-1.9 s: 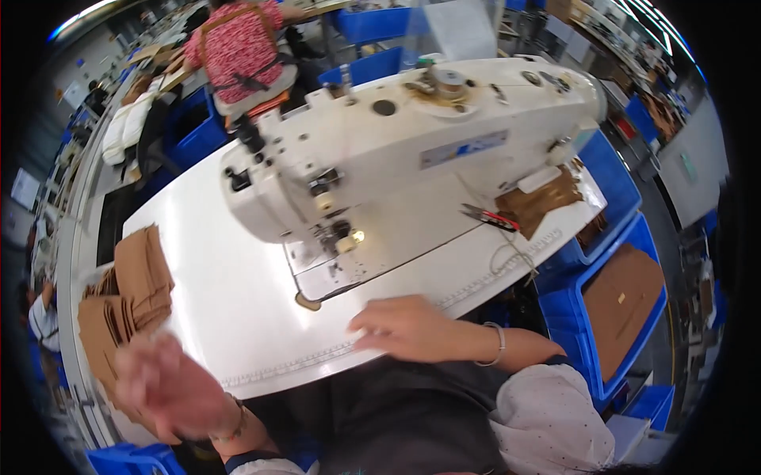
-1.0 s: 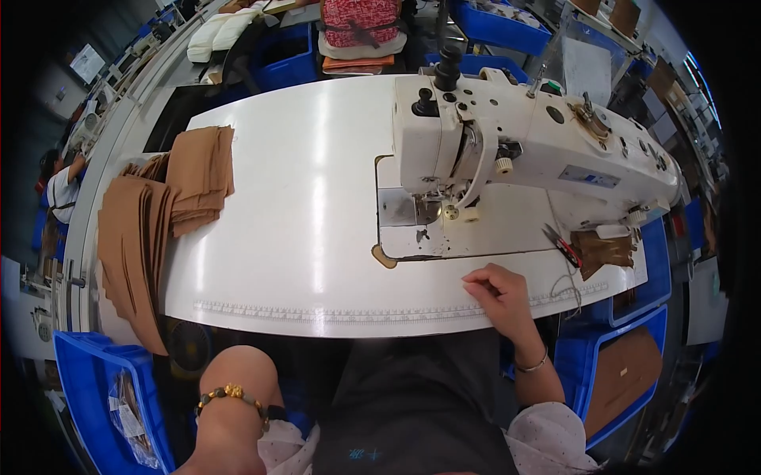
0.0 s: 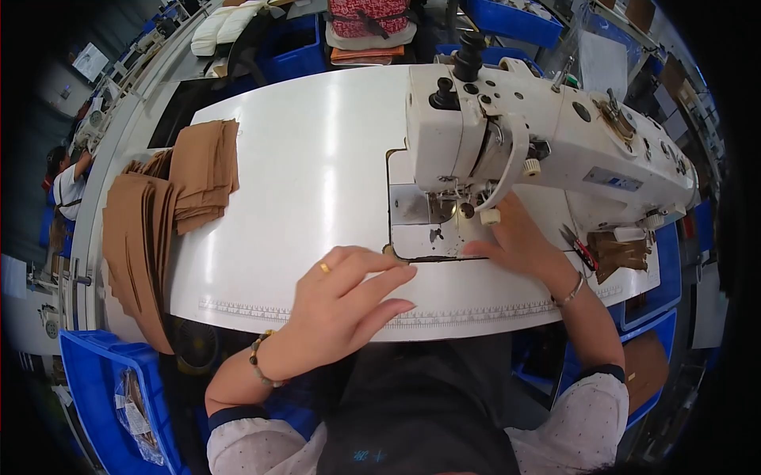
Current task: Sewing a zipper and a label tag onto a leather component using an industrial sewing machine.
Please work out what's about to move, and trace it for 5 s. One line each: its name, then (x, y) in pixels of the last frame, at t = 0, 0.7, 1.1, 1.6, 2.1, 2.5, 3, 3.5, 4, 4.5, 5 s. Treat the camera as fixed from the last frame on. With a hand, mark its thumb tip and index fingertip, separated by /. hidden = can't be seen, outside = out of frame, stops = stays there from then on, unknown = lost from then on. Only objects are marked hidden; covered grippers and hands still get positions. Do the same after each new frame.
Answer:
rectangular brown fabric piece: (200, 157) (200, 157) (200, 157) (200, 157) (200, 157) (200, 157) (202, 153) (333, 229) (426, 290) (438, 289) (439, 289)
left hand: (406, 310)/(410, 269) (419, 244)/(401, 199) (414, 246)/(429, 222) (425, 238)/(418, 206) (416, 201)/(417, 178) (281, 160)/(272, 148) (197, 159)/(199, 164) (310, 246)/(319, 229) (392, 286)/(382, 271) (394, 259)/(400, 248) (403, 263)/(412, 231)
right hand: (462, 242)/(473, 206) (442, 316)/(429, 268) (461, 253)/(461, 232) (458, 245)/(454, 220) (462, 243)/(464, 210) (465, 233)/(466, 198) (461, 235)/(469, 213) (459, 231)/(467, 212) (430, 264)/(432, 246) (442, 263)/(433, 237) (448, 256)/(434, 234)

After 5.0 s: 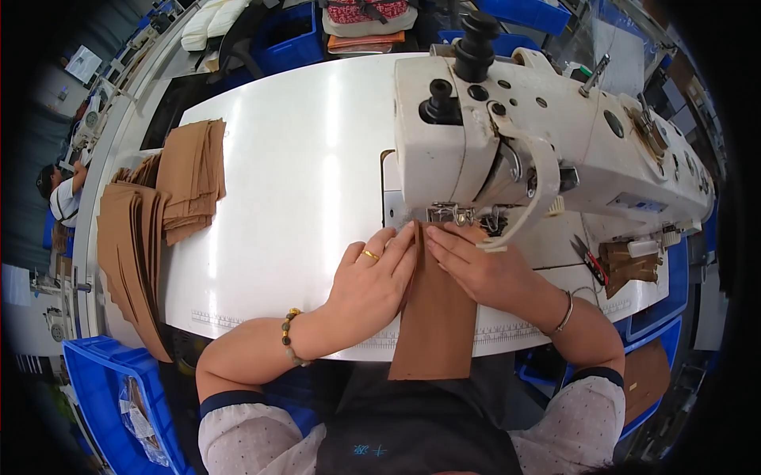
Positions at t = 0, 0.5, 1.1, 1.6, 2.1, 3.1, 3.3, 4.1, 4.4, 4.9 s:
rectangular brown fabric piece: (438, 304) (440, 306) (449, 303) (455, 294) stops
brown zipper with gold teeth: hidden hidden hidden hidden hidden hidden hidden hidden (629, 261) (594, 338)
left hand: (400, 276)/(410, 241) (406, 278)/(416, 249) (420, 279)/(425, 235) (426, 267)/(427, 224) (411, 321)/(424, 284) (424, 292)/(431, 255) (431, 265)/(432, 223) (428, 299)/(422, 229) stops
right hand: (448, 267)/(433, 244) (450, 258)/(434, 239) (460, 258)/(441, 241) (455, 247)/(441, 230) (447, 265)/(430, 251) (441, 358)/(439, 355) (440, 359)/(436, 355) (645, 277)/(643, 260) (650, 270)/(648, 256) (601, 310)/(607, 299)

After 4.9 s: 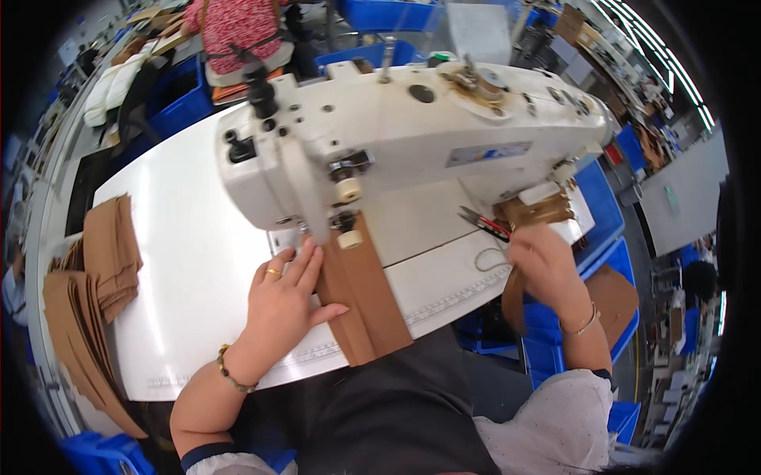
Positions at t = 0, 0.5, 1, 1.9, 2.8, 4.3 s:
brown zipper with gold teeth: (514, 291) (363, 294) (359, 293) (361, 297) (359, 301) (349, 296)
left hand: (337, 307)/(310, 248) (347, 308)/(315, 255) (349, 311)/(316, 257) (350, 311)/(316, 253) (351, 317)/(312, 252) (353, 326)/(321, 261)
right hand: (511, 264)/(510, 251) (354, 275)/(340, 268) (354, 276)/(329, 262) (356, 281)/(332, 264) (361, 298)/(324, 265) (361, 289)/(335, 275)

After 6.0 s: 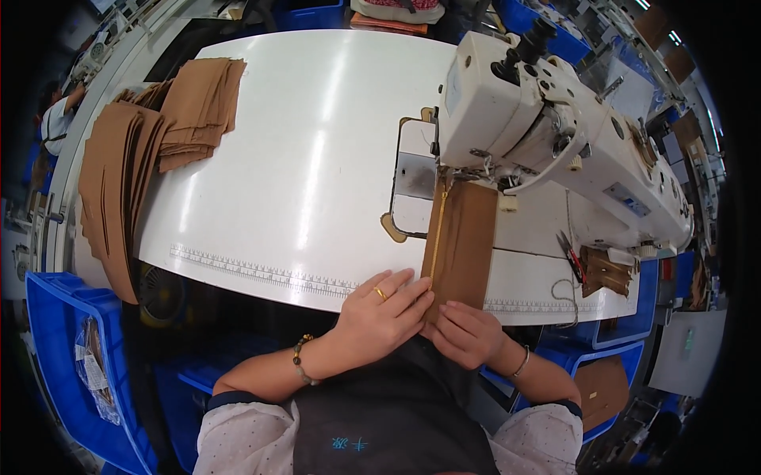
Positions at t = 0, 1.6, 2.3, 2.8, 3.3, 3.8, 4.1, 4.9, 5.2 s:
rectangular brown fabric piece: (464, 252) (459, 257) (457, 257) (456, 257) (452, 257) (469, 317) stops
brown zipper with gold teeth: (438, 247) (437, 255) (435, 255) (433, 254) (430, 255) (424, 293) (421, 313) (421, 310) (420, 307)
large brown leather panel with slot: (106, 183) (106, 183) (103, 182) (103, 185) (202, 225) (410, 284) (404, 287) (404, 286) (401, 279)
left hand: (415, 316)/(429, 294) (130, 211)/(114, 203) (126, 224)/(116, 213) (122, 229)/(115, 212) (227, 252)/(234, 192) (439, 314)/(463, 272) (428, 267)/(438, 213) (416, 237)/(433, 197) (416, 227)/(431, 189)
right hand: (431, 329)/(433, 324) (434, 281)/(444, 210) unknown

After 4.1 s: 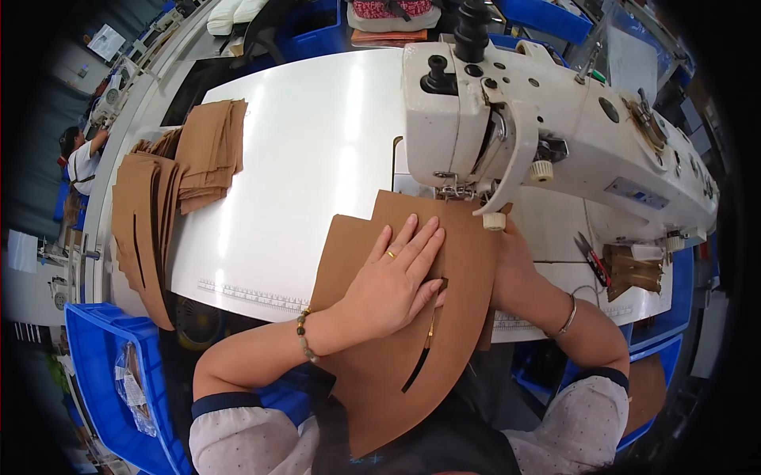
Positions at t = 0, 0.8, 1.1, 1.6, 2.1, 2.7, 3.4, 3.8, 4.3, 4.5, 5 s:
brown zipper with gold teeth: (430, 332) (431, 329) (431, 326) (441, 273) stops
large brown leather panel with slot: (407, 309) (409, 307) (407, 300) (406, 276) (403, 267) stops
left hand: (436, 286)/(440, 231) (422, 256)/(435, 214) (422, 246)/(434, 206) (422, 190)/(426, 161) (422, 242)/(430, 203) (423, 253)/(436, 216) (423, 249)/(439, 210) (423, 248)/(438, 211) (425, 243)/(436, 214) (426, 243)/(435, 214) (433, 253)/(434, 217)
right hand: (442, 284)/(445, 237) (454, 278)/(444, 239) (455, 277)/(447, 237) (462, 282)/(442, 235) (463, 284)/(443, 239) (466, 279)/(448, 237) (465, 273)/(443, 230) (464, 275)/(442, 231) (461, 274)/(447, 235) (464, 276)/(450, 241) (461, 258)/(462, 222)

